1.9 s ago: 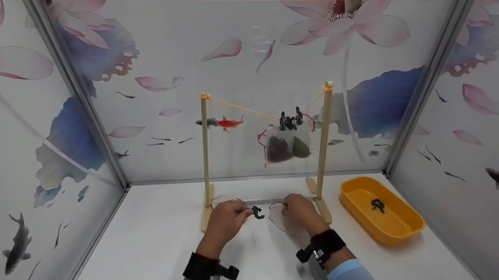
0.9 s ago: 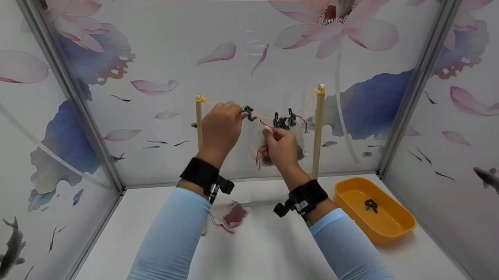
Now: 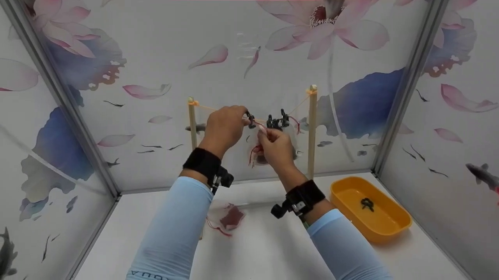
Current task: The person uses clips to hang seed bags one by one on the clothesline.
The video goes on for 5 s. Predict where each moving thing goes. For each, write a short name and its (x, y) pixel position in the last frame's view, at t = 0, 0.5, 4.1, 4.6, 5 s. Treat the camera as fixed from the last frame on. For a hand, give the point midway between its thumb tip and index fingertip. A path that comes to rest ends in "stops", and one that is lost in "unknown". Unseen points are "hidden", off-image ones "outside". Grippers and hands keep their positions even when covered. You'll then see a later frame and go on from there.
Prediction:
dark green clip: (250, 119) (258, 127) stops
dark green clip: (366, 204) (366, 204) (343, 191) (264, 202) (251, 209)
left hand: (251, 120) (250, 155) (224, 217) (252, 205) (253, 210)
right hand: (261, 135) (268, 151) (338, 183) (268, 196) (255, 204)

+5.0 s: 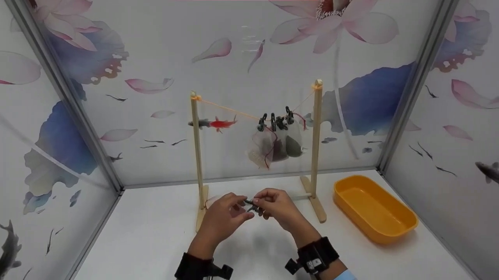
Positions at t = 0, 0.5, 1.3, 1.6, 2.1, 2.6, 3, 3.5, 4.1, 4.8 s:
dark green clip: (253, 205) (241, 204) (230, 199) (231, 199) (234, 202) (236, 198) (241, 198) (231, 183) (239, 108) (240, 113)
mesh bag of red seeds: (233, 215) (233, 215) (239, 217) (263, 229) (277, 229) (266, 204) (266, 205) (267, 197) (254, 150) (253, 141)
left hand: (256, 207) (242, 206) (230, 202) (230, 203) (232, 204) (235, 199) (239, 199) (229, 183) (235, 108) (238, 109)
right hand: (257, 201) (251, 209) (243, 228) (269, 223) (282, 216) (275, 193) (274, 194) (275, 187) (268, 146) (268, 136)

